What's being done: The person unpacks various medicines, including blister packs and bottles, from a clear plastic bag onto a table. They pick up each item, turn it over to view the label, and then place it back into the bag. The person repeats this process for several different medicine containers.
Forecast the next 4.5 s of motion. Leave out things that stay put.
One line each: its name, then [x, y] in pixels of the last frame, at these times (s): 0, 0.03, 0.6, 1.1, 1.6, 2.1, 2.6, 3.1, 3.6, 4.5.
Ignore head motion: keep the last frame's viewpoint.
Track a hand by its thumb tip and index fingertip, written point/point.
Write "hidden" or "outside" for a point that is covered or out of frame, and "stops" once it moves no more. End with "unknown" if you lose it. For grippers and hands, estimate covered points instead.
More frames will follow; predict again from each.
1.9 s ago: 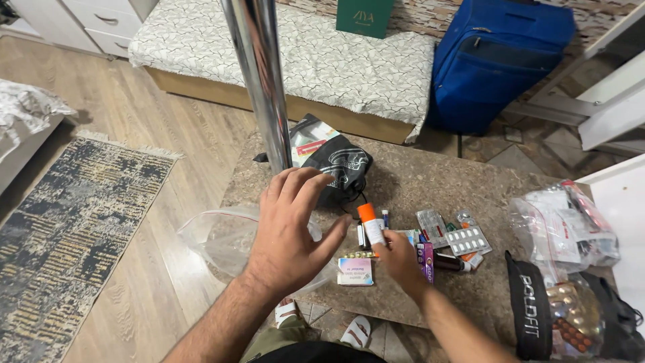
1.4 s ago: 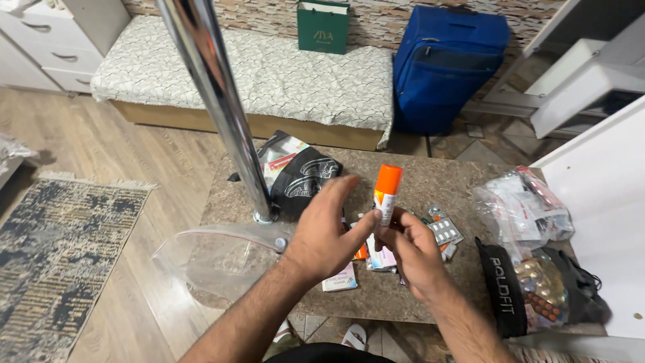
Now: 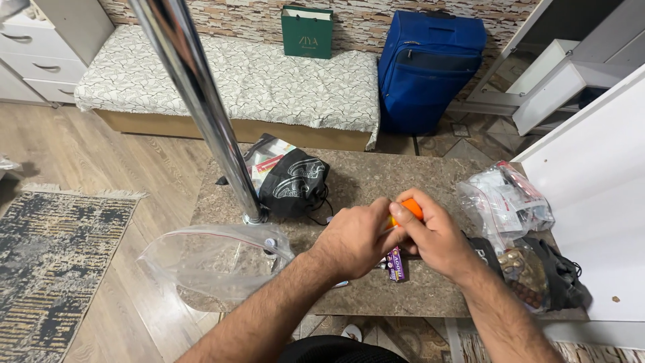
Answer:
white and orange spray can: [389, 223] [389, 223] [394, 218] [389, 209] [391, 212] stops
orange spray can cap: [409, 210] [411, 210] [421, 206] [428, 210] [446, 215] [446, 216] [429, 195] [420, 192] [420, 192] [429, 201]
left hand: [405, 232]/[382, 220] [406, 232]/[383, 220] [421, 234]/[399, 207] [416, 221]/[396, 207] [403, 226]/[390, 210] [408, 224]/[394, 208] [404, 224]/[390, 203] [392, 232]/[393, 194] [405, 227]/[393, 201] [414, 219]/[403, 199]
right hand: [395, 209]/[394, 217] [397, 209]/[396, 217] [412, 205]/[405, 210] [433, 196]/[419, 197] [422, 210]/[412, 202] [427, 203]/[419, 204] [430, 196]/[417, 185] [425, 206]/[419, 176] [425, 205]/[419, 175] [432, 213]/[424, 187]

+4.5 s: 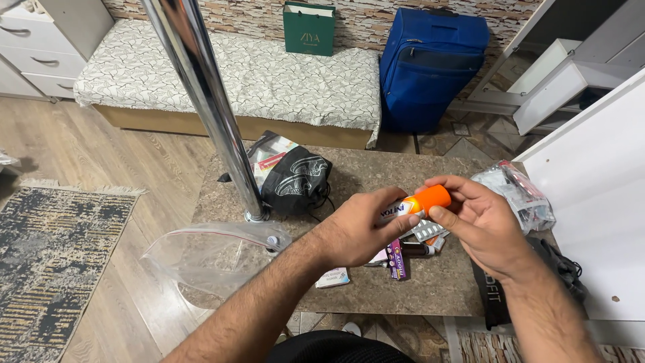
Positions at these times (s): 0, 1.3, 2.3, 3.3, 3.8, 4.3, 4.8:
white and orange spray can: [398, 210] [401, 214] [394, 206] [415, 206] [417, 205] [416, 202] [402, 197]
orange spray can cap: [432, 200] [429, 206] [426, 194] [407, 183] [416, 179] [412, 201] [408, 226]
left hand: [418, 218]/[406, 198] [412, 228]/[399, 207] [397, 225]/[383, 195] [413, 236]/[401, 204] [410, 235]/[403, 202] [417, 225]/[405, 195] [408, 213]/[396, 185]
right hand: [435, 212]/[427, 186] [426, 214]/[417, 192] [424, 198]/[412, 186] [434, 192]/[410, 179] [437, 194]/[416, 180] [432, 195]/[411, 197] [420, 211]/[400, 197]

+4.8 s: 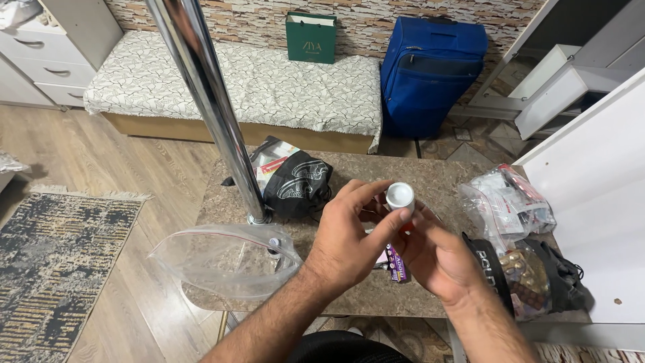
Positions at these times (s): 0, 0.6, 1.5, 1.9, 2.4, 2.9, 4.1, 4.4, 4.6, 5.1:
white and orange spray can: [400, 199] [406, 208] [401, 201] [391, 198] [381, 195] [388, 194] [368, 193] [357, 190] stops
orange spray can cap: [406, 227] [387, 216] [427, 181] [428, 183] [412, 210] [425, 202] [404, 195] [392, 190] [385, 193] [386, 199]
left hand: [405, 214]/[393, 186] [404, 225]/[408, 188] [400, 226]/[390, 199] [380, 215]/[374, 191] [366, 192]/[371, 182] [370, 178]/[369, 177] [348, 188]/[350, 181] [334, 189]/[337, 180] stops
right hand: [418, 212]/[399, 199] [412, 227]/[395, 198] [421, 207]/[415, 178] [424, 199]/[412, 176] [412, 205]/[404, 186] [421, 206]/[415, 187] [406, 199]/[397, 183] [397, 192]/[388, 181] [393, 186]/[380, 182] [394, 193]/[382, 188]

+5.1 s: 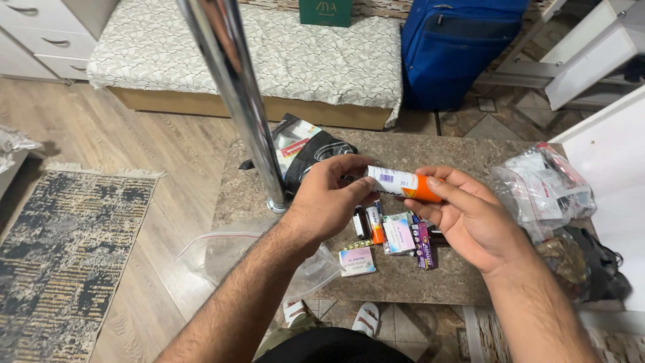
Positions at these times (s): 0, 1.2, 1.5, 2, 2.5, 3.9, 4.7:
white and orange spray can: [392, 182] [458, 207] [468, 222] [433, 235] [338, 244] [290, 232] [272, 243]
orange spray can cap: [429, 189] [507, 217] [512, 203] [459, 208] [361, 224] [284, 235] [268, 241]
large clear zip bag: [240, 257] [240, 257] [240, 257] [240, 257] [240, 257] [240, 219] [265, 219]
left hand: [370, 180]/[371, 165] [435, 199]/[430, 194] [450, 250]/[438, 225] [399, 215]/[391, 197] [307, 253]/[302, 196] [270, 180]/[254, 200] [255, 191]/[239, 182]
right hand: [436, 182]/[421, 175] [501, 224]/[497, 197] [500, 215]/[488, 190] [450, 232]/[439, 203] [347, 239]/[352, 210] [290, 238]/[287, 223] [351, 198]/[351, 193]

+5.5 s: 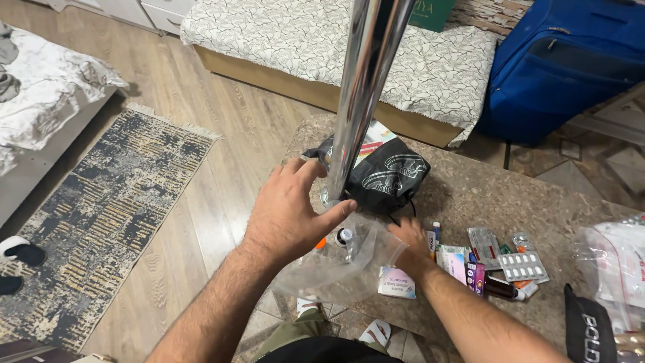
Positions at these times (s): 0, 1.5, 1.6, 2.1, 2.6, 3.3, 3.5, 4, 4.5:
brown syrup bottle with lilac cap: hidden [467, 225] [474, 229] [472, 236] [465, 237] [463, 243] [469, 244] [478, 247] [486, 250]
left hand: [350, 209]/[322, 174] [436, 213]/[411, 181] [451, 216]/[428, 184] [470, 223]/[463, 221] [465, 230]/[461, 219] [460, 249]/[460, 221] [463, 256]/[463, 220] [461, 267]/[465, 230] [471, 277]/[468, 240]
right hand: [380, 247]/[385, 233] [463, 231]/[471, 205] [472, 236]/[479, 207] [468, 245]/[473, 214] [458, 261]/[467, 228] [460, 267]/[466, 231] [464, 264]/[467, 231] [468, 267]/[473, 241] [490, 262]/[480, 242]

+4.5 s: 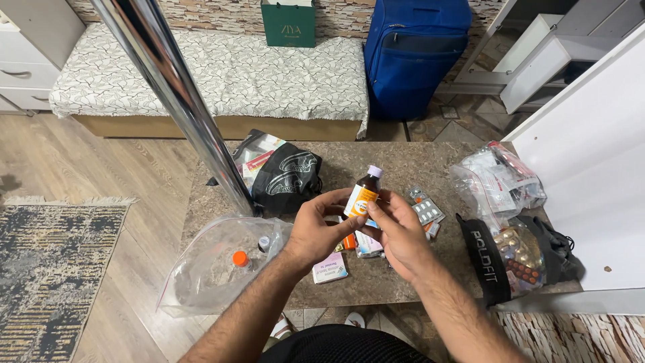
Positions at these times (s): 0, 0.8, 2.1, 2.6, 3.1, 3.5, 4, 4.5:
brown syrup bottle with lilac cap: [363, 196] [373, 199] [374, 197] [371, 196] [362, 196] [358, 197] stops
left hand: [362, 222]/[356, 195] [378, 221]/[361, 192] [368, 204]/[369, 192] [356, 205]/[364, 193] [350, 201]/[361, 191] [342, 201]/[356, 188] [335, 198]/[350, 187] [343, 200]/[350, 188]
right hand: [371, 205]/[364, 194] [390, 199]/[367, 191] [395, 208]/[378, 197] [392, 205]/[370, 202] [383, 207]/[366, 197] [377, 206]/[364, 198] [365, 212]/[360, 204] [374, 209]/[357, 201]

